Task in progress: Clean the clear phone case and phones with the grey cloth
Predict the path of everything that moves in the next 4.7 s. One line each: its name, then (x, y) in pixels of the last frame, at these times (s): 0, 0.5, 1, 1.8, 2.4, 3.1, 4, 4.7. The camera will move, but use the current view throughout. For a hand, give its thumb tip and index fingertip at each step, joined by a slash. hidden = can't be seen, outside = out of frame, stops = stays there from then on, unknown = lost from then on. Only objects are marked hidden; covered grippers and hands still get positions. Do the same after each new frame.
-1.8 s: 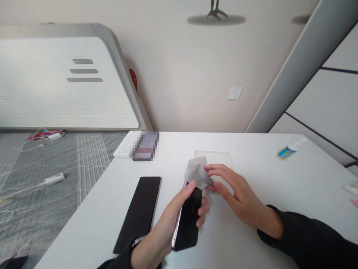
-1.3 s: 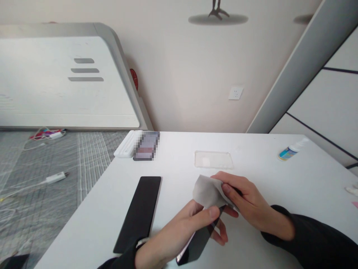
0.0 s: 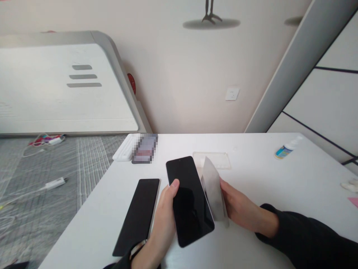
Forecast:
lilac smartphone: (189, 199) (190, 196) (191, 194) (190, 196) (188, 194) (192, 197) (176, 191) (181, 195)
grey cleaning cloth: (214, 191) (209, 187) (209, 187) (206, 187) (211, 194) (214, 199) (211, 195) (212, 236)
right hand: (214, 176)/(194, 183) (219, 169)/(207, 183) (209, 175)/(212, 182) (205, 182)/(203, 179) (211, 170)/(216, 186) (207, 184)/(209, 194) (212, 175)/(198, 179) (210, 220)/(190, 218)

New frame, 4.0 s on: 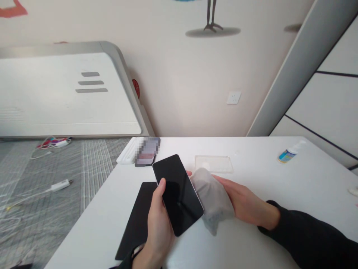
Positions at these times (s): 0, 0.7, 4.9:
grey cleaning cloth: (213, 199) (214, 240) (198, 209)
left hand: (169, 174)/(184, 173) (177, 180)/(189, 178) unknown
right hand: (214, 178)/(200, 183) (212, 224)/(192, 221) (200, 268)/(194, 235)

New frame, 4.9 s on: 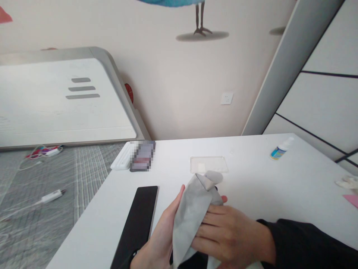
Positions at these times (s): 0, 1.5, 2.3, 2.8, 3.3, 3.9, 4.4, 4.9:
lilac smartphone: hidden (208, 228) (186, 254) hidden hidden (214, 225) hidden hidden
grey cleaning cloth: (194, 211) (245, 173) (208, 209) (198, 222) (197, 234) (192, 229) (275, 194) (256, 178)
right hand: outside/(190, 237) (250, 162)/(244, 159) outside/(186, 241) outside/(180, 254) outside/(177, 263) outside/(177, 251) (283, 215)/(270, 207) (256, 169)/(254, 166)

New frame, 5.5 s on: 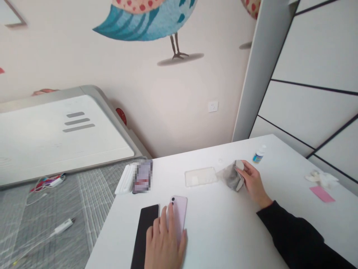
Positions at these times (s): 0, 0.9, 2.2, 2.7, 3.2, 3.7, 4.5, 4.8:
grey cleaning cloth: (233, 176) (214, 228) (201, 222) (199, 226) (196, 226) (199, 227) (199, 226) (199, 224)
clear phone case: (201, 176) (215, 219) (203, 239) (216, 215) (215, 216) (212, 211) (204, 234) (202, 230)
left hand: (181, 227)/(175, 205) (206, 242)/(191, 211) (206, 255)/(188, 223) (206, 258)/(188, 221) (202, 251)/(189, 223) (205, 252)/(189, 222) (204, 252)/(189, 222) (203, 248)/(189, 222)
right hand: (236, 166)/(233, 163) (207, 259)/(203, 230) (204, 251)/(200, 234) (201, 247)/(200, 242) (202, 255)/(197, 229) (207, 256)/(204, 234) (205, 258)/(202, 237) (202, 252)/(200, 234)

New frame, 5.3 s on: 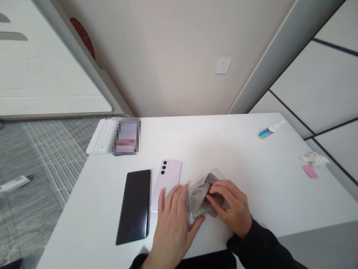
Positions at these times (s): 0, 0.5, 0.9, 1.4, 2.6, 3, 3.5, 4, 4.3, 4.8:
grey cleaning cloth: (204, 196) (206, 198) (214, 202) (228, 210) (220, 183) (214, 183) (197, 189) (192, 206) (191, 205) (193, 199)
clear phone case: (206, 191) (203, 191) (202, 192) (202, 191) (208, 190) (206, 193) (201, 196) (208, 189) (206, 185) (207, 182)
left hand: (199, 213)/(188, 188) (200, 212)/(195, 197) (197, 213)/(197, 194) (199, 213)/(197, 195) (202, 212)/(196, 194) (203, 214)/(194, 192) (204, 213)/(188, 189) stops
right hand: (211, 194)/(210, 194) (214, 188)/(209, 188) (222, 195)/(220, 196) (248, 186)/(241, 188) (220, 187)/(213, 182) (208, 186)/(203, 187) (195, 199)/(188, 199) (203, 195)/(199, 199) (197, 194)/(196, 197) (200, 187)/(198, 188)

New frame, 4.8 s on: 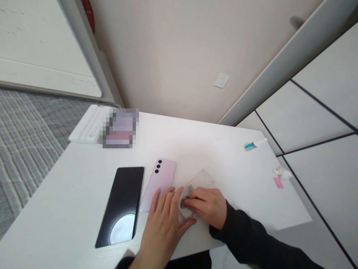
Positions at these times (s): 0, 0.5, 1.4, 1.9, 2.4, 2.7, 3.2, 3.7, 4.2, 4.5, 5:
grey cleaning cloth: (186, 200) (181, 209) (210, 180) (234, 186) (210, 172) (205, 170) (184, 193) (187, 206) (199, 186) (197, 186) (181, 208)
clear phone case: (200, 185) (194, 187) (196, 198) (195, 179) (194, 183) (192, 186) (196, 180) (196, 195) (190, 201) (190, 202) (194, 191)
left hand: (195, 218)/(181, 190) (194, 216)/(180, 190) (191, 213)/(185, 197) (182, 189)/(182, 177) (180, 207)/(179, 178) (178, 208)/(178, 182) (179, 208)/(181, 183) (179, 221)/(175, 195) stops
right hand: (194, 189)/(191, 190) (185, 196)/(185, 197) (212, 182)/(207, 181) (236, 181)/(228, 179) (209, 179)/(200, 173) (202, 186)/(190, 178) (194, 201)/(183, 190) (205, 210)/(192, 199) (191, 223)/(188, 196) (189, 235)/(186, 197) (190, 247)/(184, 201)

